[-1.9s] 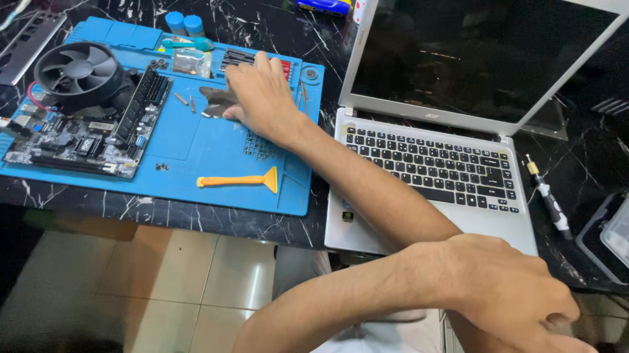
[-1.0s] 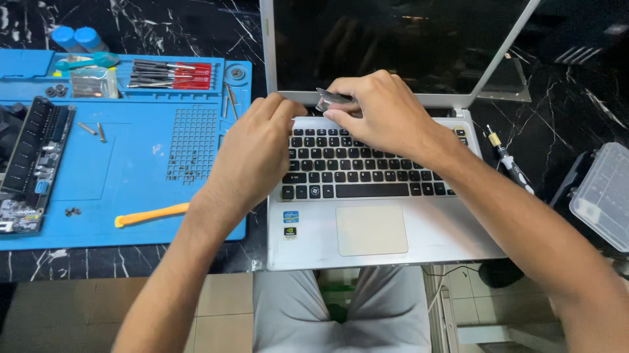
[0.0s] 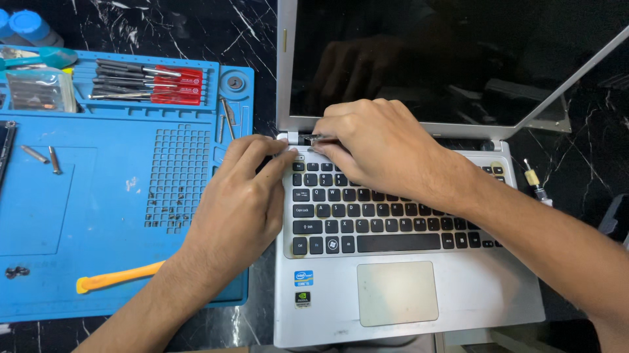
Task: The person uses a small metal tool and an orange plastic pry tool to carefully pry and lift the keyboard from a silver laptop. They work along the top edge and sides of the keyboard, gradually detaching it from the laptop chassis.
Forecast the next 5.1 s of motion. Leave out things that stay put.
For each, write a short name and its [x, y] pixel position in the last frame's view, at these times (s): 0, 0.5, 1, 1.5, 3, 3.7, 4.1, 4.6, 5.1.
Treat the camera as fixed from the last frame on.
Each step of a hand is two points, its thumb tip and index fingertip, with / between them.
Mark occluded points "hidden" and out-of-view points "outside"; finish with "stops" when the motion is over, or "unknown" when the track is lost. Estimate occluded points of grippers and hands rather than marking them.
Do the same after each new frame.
thin metal pry tool: [316, 138] hidden hidden hidden hidden [302, 132] hidden hidden hidden
right hand: [315, 144]/[326, 144] [322, 150]/[333, 157] [343, 136]/[328, 136] [323, 142]/[314, 144] [308, 137]/[322, 142] [304, 136]/[320, 141] [316, 146]/[316, 140] [316, 144]/[323, 151] [308, 143]/[313, 145]

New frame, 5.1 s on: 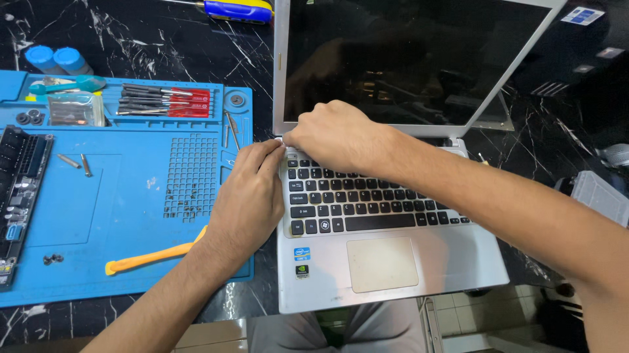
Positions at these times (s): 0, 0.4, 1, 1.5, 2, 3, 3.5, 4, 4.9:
right hand: [299, 143]/[303, 146] [310, 142]/[308, 140] [305, 140]/[309, 143] [292, 139]/[294, 141] [281, 137]/[293, 143] [278, 133]/[282, 140] [291, 141]/[297, 140] [287, 141]/[296, 141] [309, 138]/[301, 132]

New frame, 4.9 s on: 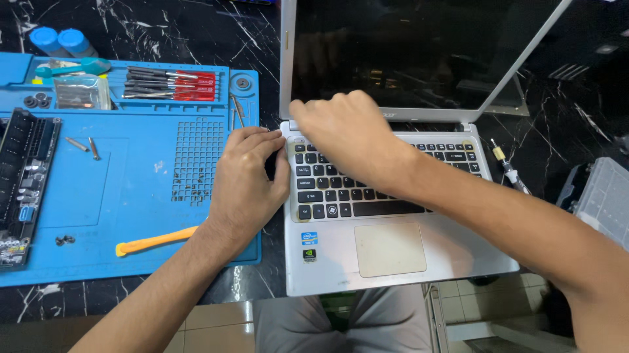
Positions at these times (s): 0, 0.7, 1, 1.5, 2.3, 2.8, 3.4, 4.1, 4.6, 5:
thin metal pry tool: hidden [529, 137] [516, 136] [504, 136] [509, 132] [506, 133] [489, 133] [499, 132] [493, 132] [504, 132]
left hand: [280, 150]/[284, 142] [366, 173]/[370, 144] [452, 189]/[454, 148] [489, 188]/[481, 141] [488, 195]/[471, 146] [503, 219]/[472, 144] [499, 217]/[468, 143] stops
right hand: [316, 122]/[308, 116] [508, 145]/[508, 149] [499, 140]/[499, 149] [494, 138]/[510, 153] [501, 137]/[510, 155] [499, 139]/[516, 154] [493, 143]/[500, 151] [497, 144]/[499, 159] [493, 142]/[497, 158] [488, 142]/[493, 155]

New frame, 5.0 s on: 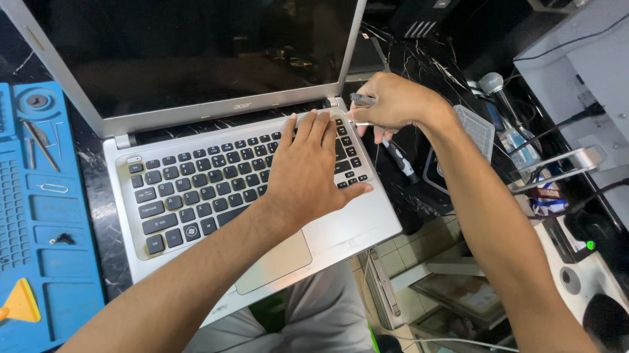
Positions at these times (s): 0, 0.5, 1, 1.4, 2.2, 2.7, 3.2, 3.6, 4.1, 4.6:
thin metal pry tool: [362, 101] [353, 105] [353, 102] [352, 100] [360, 97] [352, 101] [345, 105] [343, 106] [340, 106] [162, 208]
left hand: [374, 187]/[332, 118] [372, 187]/[333, 118] [373, 186]/[334, 118] [374, 188]/[332, 119] [374, 188]/[333, 120] [375, 187]/[336, 123] [375, 187]/[337, 125] [376, 188]/[336, 124] [367, 191]/[329, 121] [108, 256]/[117, 236]
right hand: [350, 114]/[359, 126] [358, 110]/[367, 130] [349, 111]/[355, 119] [352, 108]/[359, 123] [351, 112]/[358, 122] [352, 112]/[357, 117] [348, 108]/[356, 113] [341, 113]/[344, 121] [333, 113]/[333, 110] [129, 225]/[113, 210]

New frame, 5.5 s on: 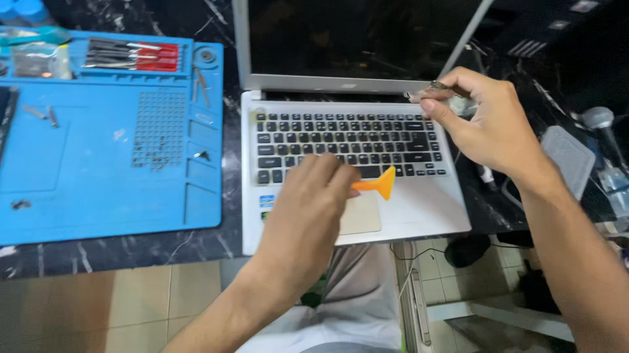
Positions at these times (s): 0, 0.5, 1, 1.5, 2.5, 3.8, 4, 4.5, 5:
thin metal pry tool: [432, 93] [425, 90] [411, 103] [406, 106] [417, 99] [398, 103] [400, 104] [408, 101] [413, 97]
orange plastic pry tool: [358, 185] [417, 193] [408, 200] stops
left hand: [343, 191]/[354, 188] [407, 194]/[404, 185] [398, 145]/[390, 111] [396, 145]/[387, 110] [395, 144]/[386, 112] [395, 146]/[385, 111] [394, 144]/[384, 111] [389, 144]/[383, 113] [389, 143]/[382, 114]
right hand: [423, 105]/[423, 96] [415, 102]/[418, 102] [411, 106]/[413, 105] [410, 103]/[413, 106] [407, 110]/[421, 115] [401, 107]/[414, 109] [403, 109]/[421, 114] [413, 105]/[426, 120] [414, 114]/[417, 125]

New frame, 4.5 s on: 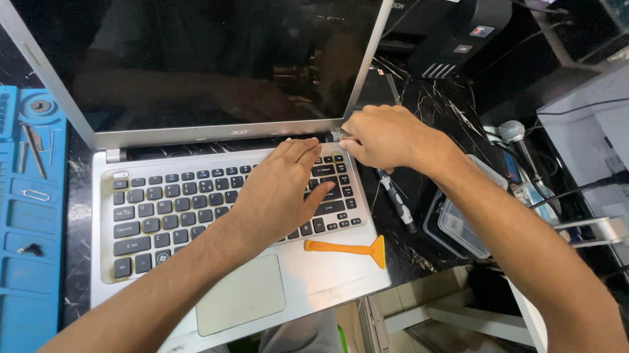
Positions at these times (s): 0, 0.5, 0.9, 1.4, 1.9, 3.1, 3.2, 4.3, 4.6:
thin metal pry tool: [345, 136] [352, 129] [354, 135] [350, 137] [363, 134] [354, 137] stops
left hand: [324, 186]/[318, 150] [324, 186]/[316, 151] [324, 186]/[317, 151] [326, 185]/[321, 151] [333, 185]/[331, 151] [338, 181]/[338, 149] stops
right hand: [351, 139]/[364, 157] [353, 148]/[358, 159] [356, 146]/[360, 165] [354, 142]/[367, 162] [356, 152]/[356, 163] [349, 156]/[362, 175] stops

